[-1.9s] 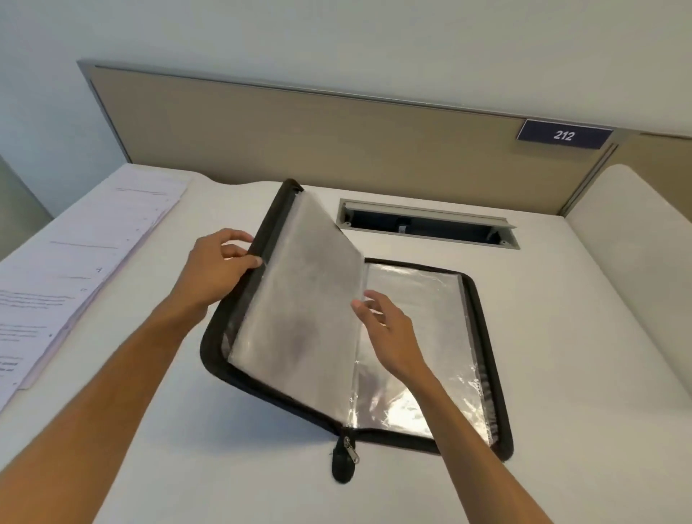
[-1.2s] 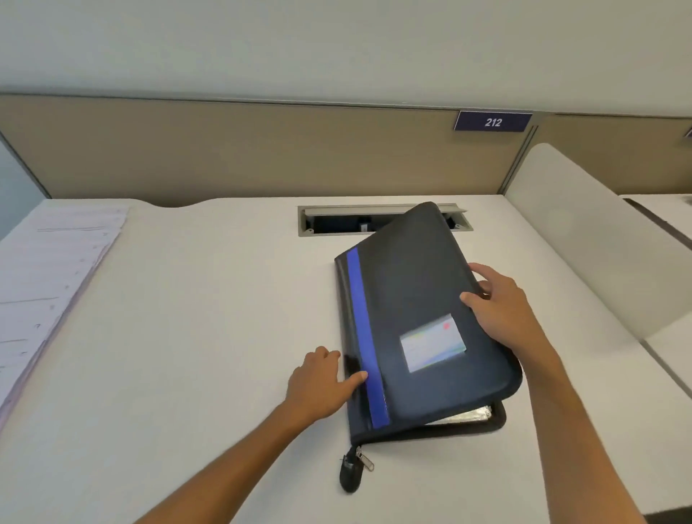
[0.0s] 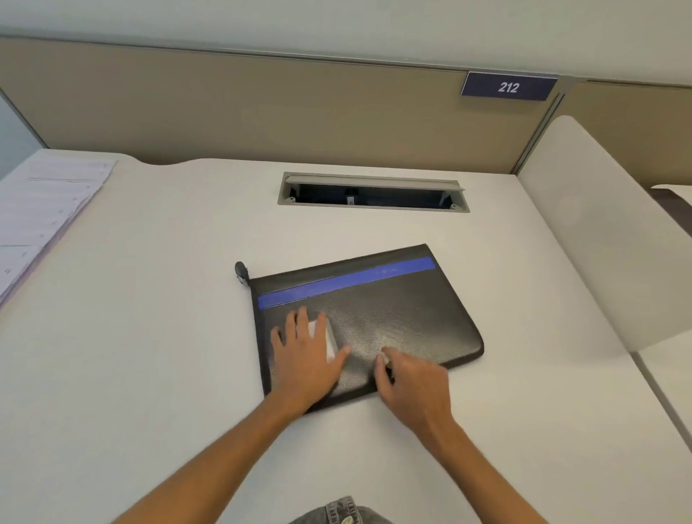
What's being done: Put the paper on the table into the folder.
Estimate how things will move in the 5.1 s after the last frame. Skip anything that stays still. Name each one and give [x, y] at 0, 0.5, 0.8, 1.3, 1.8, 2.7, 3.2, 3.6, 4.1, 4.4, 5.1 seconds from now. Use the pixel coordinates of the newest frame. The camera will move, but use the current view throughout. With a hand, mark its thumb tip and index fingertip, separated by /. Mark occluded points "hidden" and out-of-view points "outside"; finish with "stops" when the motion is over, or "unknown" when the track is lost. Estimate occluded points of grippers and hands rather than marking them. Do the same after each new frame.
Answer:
black zip folder with blue stripe: [362, 322] [350, 317] [344, 325] [342, 321] [339, 319] [408, 314] stops
left hand: [349, 342]/[320, 310] [323, 377]/[310, 322] [254, 325]/[226, 305] [261, 310]/[256, 301] [281, 341]/[268, 314] [298, 339]/[263, 312] [351, 346]/[329, 314] [330, 319]/[332, 322] [311, 323]/[309, 296] [329, 340]/[312, 300] [154, 270]/[149, 255]
right hand: [382, 360]/[391, 372] [379, 369]/[403, 329] [317, 446]/[348, 398] [281, 463]/[321, 426] [295, 353]/[313, 361] [552, 341]/[599, 329] [408, 365]/[426, 333] [388, 374]/[387, 336] [345, 373]/[357, 327] [343, 374]/[354, 329] [216, 276]/[218, 270]

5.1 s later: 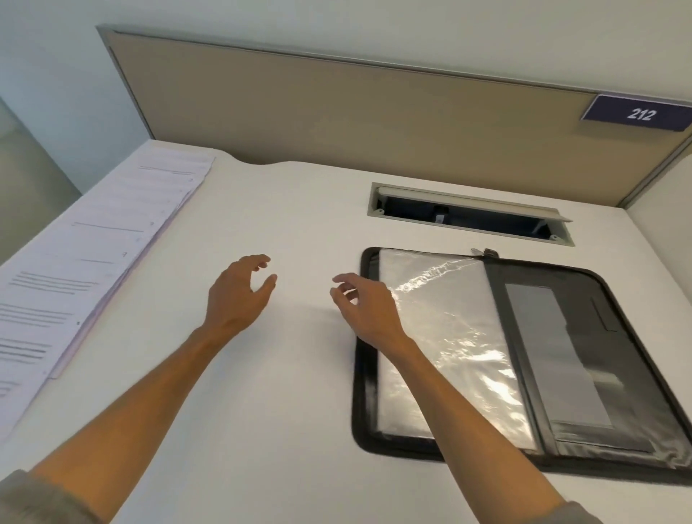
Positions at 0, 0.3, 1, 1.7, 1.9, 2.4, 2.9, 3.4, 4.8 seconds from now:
printed paper sheet numbered 1: [182, 156] [182, 156] [182, 156] [179, 153] [183, 147] [200, 140] [216, 162] [230, 161] [394, 266]
left hand: [267, 274]/[261, 258] [195, 245]/[191, 234] [153, 175]/[140, 171] [168, 176]/[147, 166] [167, 176]/[146, 166] [164, 177]/[146, 165] [166, 176]/[166, 169] [166, 171]/[160, 162] [340, 221]/[342, 199]
right hand: [329, 289]/[328, 282] [256, 264]/[262, 262] [222, 181]/[227, 174] [207, 162]/[213, 162] [212, 153]/[213, 154] [233, 160]/[231, 161] [230, 164]/[235, 161] [265, 162]/[262, 160] [451, 289]/[451, 281]

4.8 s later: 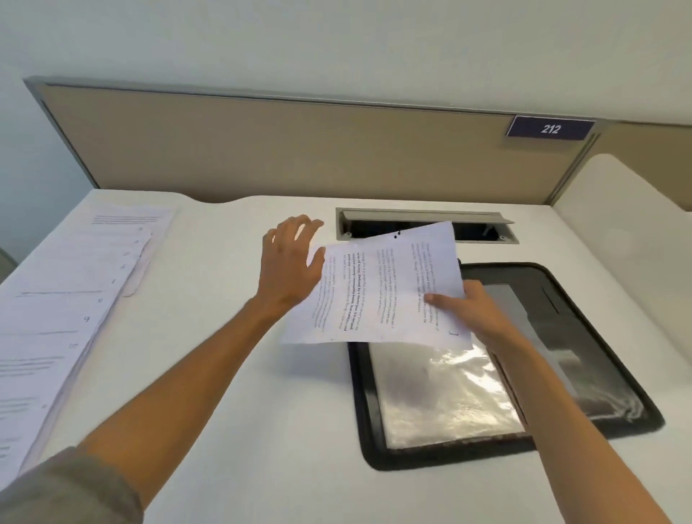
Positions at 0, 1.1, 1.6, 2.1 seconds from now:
printed paper sheet numbered 1: [378, 290] [624, 462] [658, 498] outside
left hand: [320, 254]/[318, 233] [442, 422]/[440, 420] [466, 410]/[452, 403] [470, 393]/[478, 400]
right hand: [431, 302]/[429, 295] outside/[631, 470] outside outside

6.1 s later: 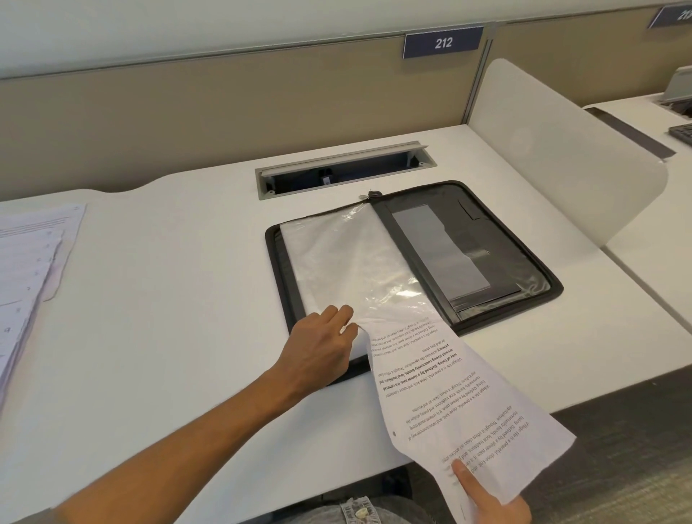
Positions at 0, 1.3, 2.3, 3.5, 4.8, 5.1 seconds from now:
printed paper sheet numbered 1: hidden [383, 337] [360, 281] [426, 230] [469, 231] [469, 231]
left hand: [329, 341]/[336, 341] [332, 312]/[327, 315] [329, 311]/[326, 323] [378, 250]/[389, 252] [245, 316]/[250, 318] [122, 322]/[125, 325]

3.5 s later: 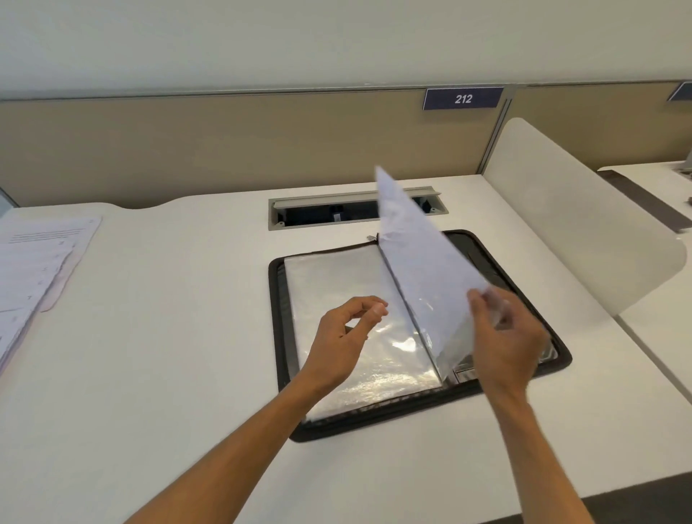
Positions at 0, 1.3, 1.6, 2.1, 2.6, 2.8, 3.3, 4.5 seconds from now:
printed paper sheet numbered 1: [432, 276] [465, 277] stops
printed paper sheet numbered 2: [59, 231] [59, 231] [59, 231] [59, 231] [74, 239] [107, 269] [158, 300] [189, 291]
left hand: [376, 305]/[387, 307] [233, 355]/[238, 358] [109, 347]/[111, 351] [51, 305]/[48, 295] [69, 267]/[70, 253] [71, 266]/[73, 252] [108, 263]/[92, 257] [153, 247]/[168, 259]
right hand: [482, 294]/[486, 289] [244, 379]/[247, 357] [127, 357]/[143, 340] [77, 298]/[85, 276] [82, 267]/[90, 253] [106, 262]/[124, 258] [172, 303]/[193, 282] [213, 274]/[235, 226]

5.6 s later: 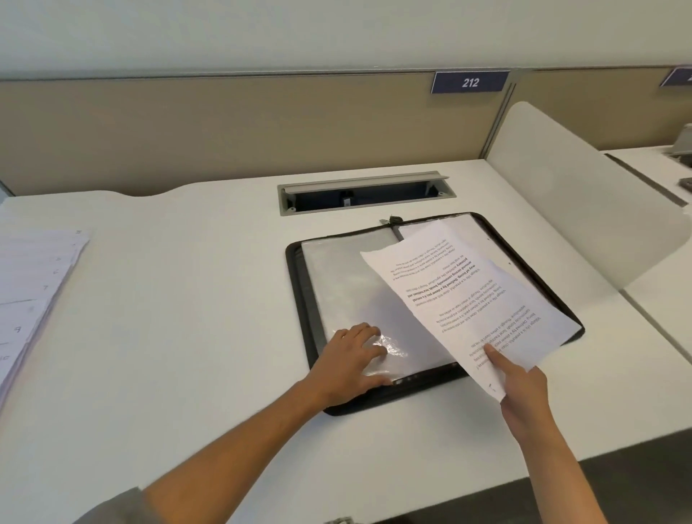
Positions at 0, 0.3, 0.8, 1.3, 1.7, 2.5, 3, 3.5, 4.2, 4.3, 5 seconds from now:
printed paper sheet numbered 2: [467, 303] [489, 321] [531, 364] [518, 408] [507, 448] [499, 449] [484, 443] [464, 424] [393, 333] [388, 320] [373, 285]
left hand: [393, 375]/[383, 358] [390, 348]/[380, 354] [406, 335]/[393, 333] [382, 329]/[394, 337] [375, 362]/[400, 329] [368, 344]/[363, 347] [352, 347]/[353, 352] [352, 371]/[354, 371] [356, 378]/[373, 365] [356, 375]/[372, 366] [364, 372]/[380, 359]
right hand: [486, 350]/[499, 334] [511, 366]/[524, 346] [566, 421]/[559, 398] unknown

